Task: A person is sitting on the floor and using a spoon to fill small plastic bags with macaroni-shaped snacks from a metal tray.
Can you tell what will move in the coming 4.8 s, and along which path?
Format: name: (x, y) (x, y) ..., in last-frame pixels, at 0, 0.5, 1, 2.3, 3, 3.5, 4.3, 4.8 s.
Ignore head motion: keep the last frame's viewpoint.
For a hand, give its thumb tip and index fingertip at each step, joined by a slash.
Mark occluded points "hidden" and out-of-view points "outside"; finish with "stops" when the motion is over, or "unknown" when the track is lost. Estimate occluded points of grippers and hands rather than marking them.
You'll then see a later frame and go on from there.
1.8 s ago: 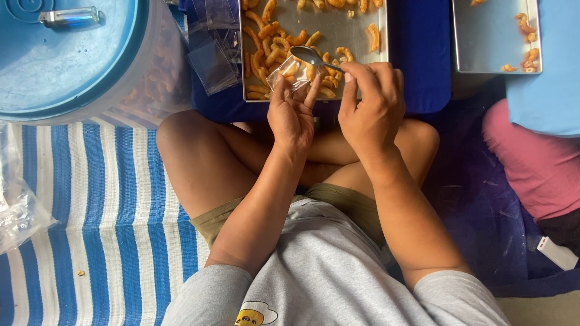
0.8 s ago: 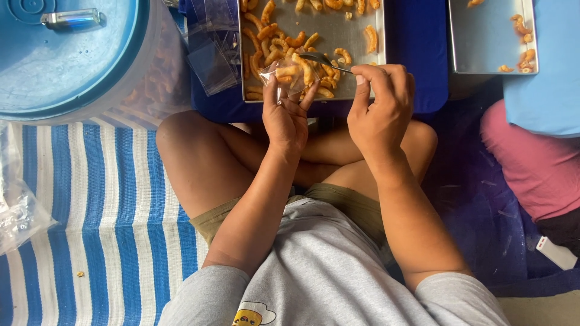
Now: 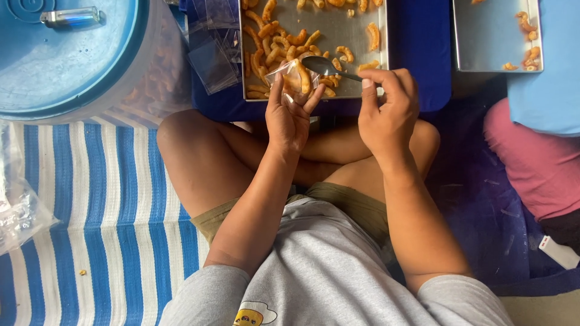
metal spoon: (337, 72) (344, 61) (332, 68) (373, 63) (390, 10) (420, 16) (418, 22) (429, 21)
small clear plastic bag: (295, 80) (316, 61) (300, 74) (285, 69) (333, 51) (351, 58) (366, 58) (379, 51)
left hand: (277, 73)/(284, 61) (278, 76)/(289, 64) (301, 72)/(299, 68) (262, 75)/(275, 64) (298, 56)/(317, 47) (316, 55)/(331, 49) (355, 63)/(341, 45) (337, 41)/(329, 45)
right hand: (367, 78)/(358, 76) (372, 70)/(364, 62) (359, 68)/(353, 63) (400, 66)/(393, 63) (434, 12)/outside (444, 23)/(403, 57) (365, 61)/(397, 57) (373, 52)/(398, 56)

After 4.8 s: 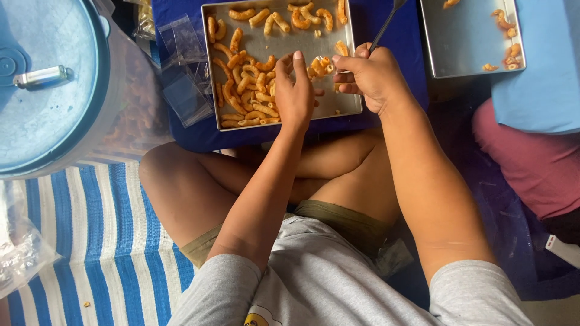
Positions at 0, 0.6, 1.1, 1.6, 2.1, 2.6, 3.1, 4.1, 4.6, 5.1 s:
metal spoon: (385, 24) (418, 35) (516, 34) (442, 61) (346, 120) (306, 137) (314, 135) (303, 122) (294, 138) (268, 184)
small clear plastic bag: (322, 68) (355, 60) (450, 42) (450, 46) (450, 46) (450, 46) hidden hidden hidden hidden
small clear plastic bag: hidden hidden hidden (187, 101) (179, 105) (260, 156) (266, 148) (266, 141) (270, 136) (257, 144)
left hand: (298, 56)/(296, 59) (311, 59)/(299, 45) (190, 104)/(170, 92) (195, 114)/(188, 103) (173, 105)/(178, 100) (254, 161)/(255, 148) (262, 152)/(256, 150) (269, 150)/(266, 145) (270, 147)/(270, 146) (260, 141)/(248, 132)
right hand: (338, 60)/(362, 61) (369, 54)/(388, 62) (469, 39)/(476, 46) (433, 81)/(436, 73) (321, 113)/(334, 130) (261, 157)/(289, 158) (275, 147)/(299, 154) (269, 139)/(271, 142) (273, 140)/(275, 141) (269, 143)/(269, 140)

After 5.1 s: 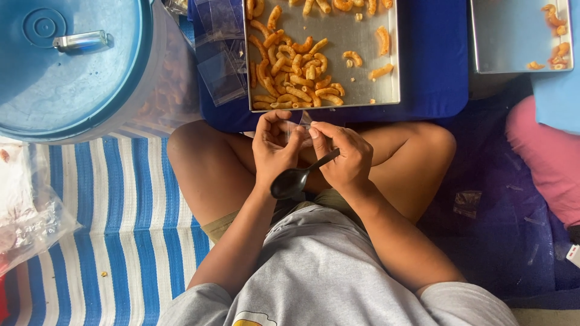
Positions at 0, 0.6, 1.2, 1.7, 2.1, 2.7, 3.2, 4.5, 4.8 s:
metal spoon: (308, 170) (353, 135) (353, 122) (348, 109) (368, 108) (353, 103) (345, 115) (370, 79) (359, 87)
small clear plastic bag: (299, 129) (304, 129) (306, 124) (295, 101) (325, 100) (313, 111) (286, 104) (259, 91) (276, 83)
left hand: (300, 126)/(288, 115) (305, 133)/(303, 127) (298, 120)/(296, 106) (299, 106)/(287, 105) (322, 119)/(315, 110) (290, 105)/(305, 83) (259, 85)/(272, 75) (228, 75)/(245, 60) (243, 66)/(260, 50)
right hand: (313, 129)/(313, 126) (319, 122)/(315, 125) (323, 116)/(324, 116) (293, 136)/(303, 117) (325, 112)/(320, 114) (307, 120)/(315, 137) (326, 117)/(334, 107) (400, 91)/(398, 88) (397, 92)/(393, 91)

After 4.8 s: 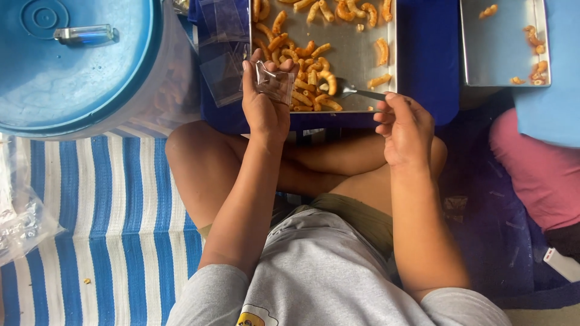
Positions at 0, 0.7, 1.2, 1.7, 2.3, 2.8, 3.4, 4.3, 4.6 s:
metal spoon: (355, 91) (327, 101) (380, 85) (350, 91) (335, 93) (335, 99) (342, 93) (368, 74) (355, 95)
small clear plastic bag: (274, 83) (297, 93) (263, 88) (264, 89) (295, 88) (303, 94) (303, 94) (271, 84) (249, 92)
left hand: (242, 65)/(259, 50) (268, 79)/(283, 69) (234, 83)/(248, 67) (235, 82)/(247, 68) (270, 82)/(280, 69) (279, 84)/(291, 68) (278, 84)/(298, 66) (247, 82)/(261, 64) (227, 89)/(237, 73)
right hand: (392, 96)/(387, 95) (345, 105)/(344, 98) (402, 89)/(401, 87) (382, 99)/(377, 95) (360, 95)/(355, 92) (361, 103)/(356, 100) (368, 103)/(364, 96) (399, 81)/(398, 75) (364, 94)/(361, 88)

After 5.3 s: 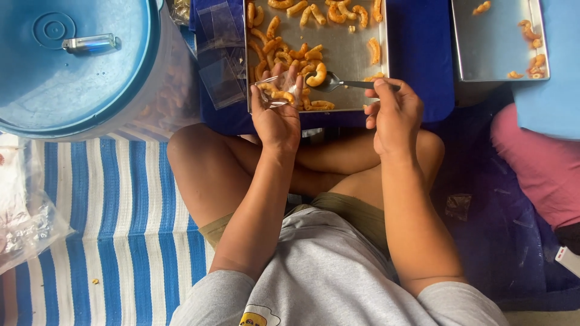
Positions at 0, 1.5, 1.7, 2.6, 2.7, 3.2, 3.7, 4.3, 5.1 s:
metal spoon: (349, 83) (341, 103) (344, 112) (341, 111) (339, 108) (323, 116) (334, 116) (326, 113) (324, 96)
small clear plastic bag: (278, 92) (304, 95) (299, 95) (299, 100) (298, 99) (289, 97) (296, 99) (296, 100) (236, 100)
left hand: (250, 88)/(265, 73) (278, 83)/(297, 70) (276, 83)/(297, 72) (278, 88)/(299, 74) (275, 87)/(296, 74) (269, 89)/(288, 77) (278, 91)/(294, 79) (280, 89)/(295, 79) (211, 94)/(230, 78)
right hand: (379, 82)/(375, 81) (367, 108)/(363, 108) (379, 113)/(372, 112) (367, 114)/(365, 114) (365, 116)/(362, 114) (348, 129)/(345, 126) (360, 129)/(357, 126) (353, 128)/(348, 123) (327, 89)/(323, 89)

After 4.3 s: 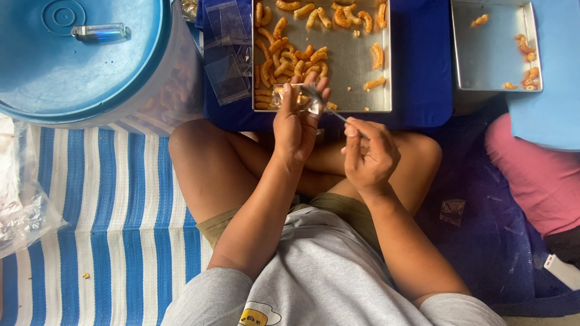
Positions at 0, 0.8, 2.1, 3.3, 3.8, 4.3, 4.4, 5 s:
metal spoon: (330, 110) (325, 95) (309, 71) (318, 26) (304, 41) (326, 54) (331, 55) (347, 41)
small clear plastic bag: (297, 98) (237, 95) (226, 106) (229, 106) (229, 101) (273, 74) (282, 73) (300, 72)
left hand: (283, 86)/(297, 76) (212, 88)/(232, 73) (199, 102)/(221, 85) (205, 101)/(224, 86) (204, 97)/(223, 81) (252, 69)/(272, 48) (264, 67)/(283, 53) (276, 67)/(296, 52)
right hand: (355, 125)/(351, 121) (328, 89)/(324, 88) (327, 82)/(325, 75) (347, 18)/(339, 21) (338, 38)/(325, 37) (361, 36)/(351, 41) (364, 36)/(359, 42) (382, 33)/(372, 31)

